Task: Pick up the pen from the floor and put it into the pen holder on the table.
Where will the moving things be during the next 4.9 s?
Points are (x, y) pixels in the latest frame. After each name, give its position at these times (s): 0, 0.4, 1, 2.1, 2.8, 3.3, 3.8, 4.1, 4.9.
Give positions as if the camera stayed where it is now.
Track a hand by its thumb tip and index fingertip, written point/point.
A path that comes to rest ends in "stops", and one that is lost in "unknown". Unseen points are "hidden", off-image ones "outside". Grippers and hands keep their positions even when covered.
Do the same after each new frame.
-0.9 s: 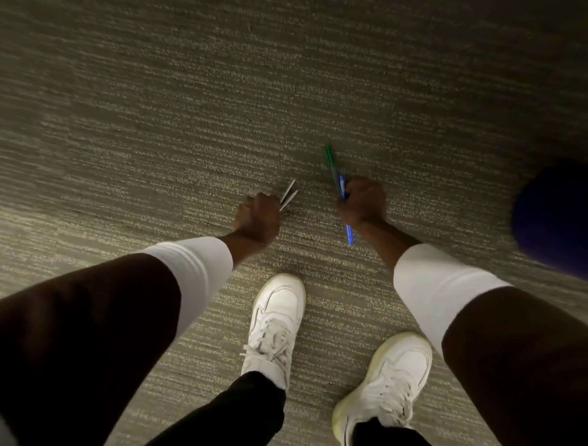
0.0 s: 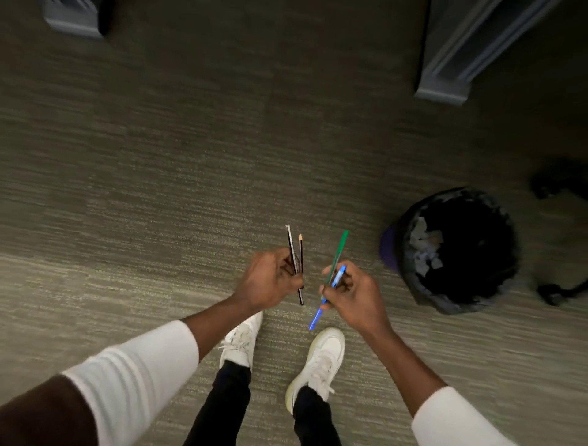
green-capped pen: (336, 260) (384, 302) outside hidden hidden hidden hidden hidden hidden
blue pen: (327, 298) (372, 372) outside hidden hidden hidden hidden hidden hidden
pair of dark pencils: (297, 265) (314, 298) hidden hidden hidden hidden hidden hidden hidden
left hand: (300, 281)/(298, 272) (320, 323)/(319, 312) unknown
right hand: (327, 293)/(325, 278) (366, 364)/(371, 354) unknown

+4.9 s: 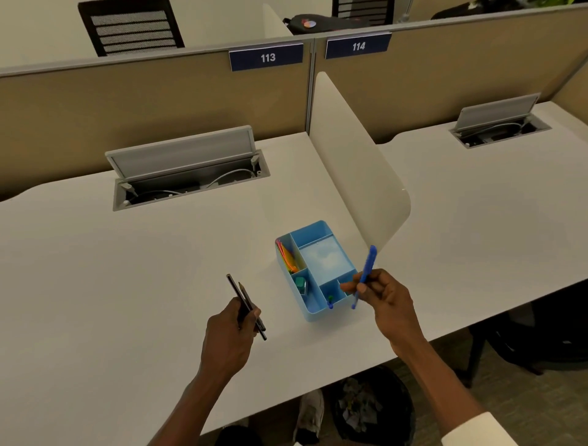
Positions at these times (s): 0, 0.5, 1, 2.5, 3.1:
blue pen: (364, 277) (342, 279) (339, 286) (336, 279) (336, 279)
pair of dark pencils: (247, 306) (253, 302) (259, 286) (292, 232) (292, 229)
left hand: (256, 308)/(255, 310) (262, 304)/(262, 308) (268, 289)/(262, 289) (299, 228)/(287, 233) (297, 231)/(286, 236)
right hand: (358, 285)/(355, 279) (340, 287)/(342, 279) (340, 297)/(347, 278) (347, 299)/(348, 285) (346, 302)/(348, 291)

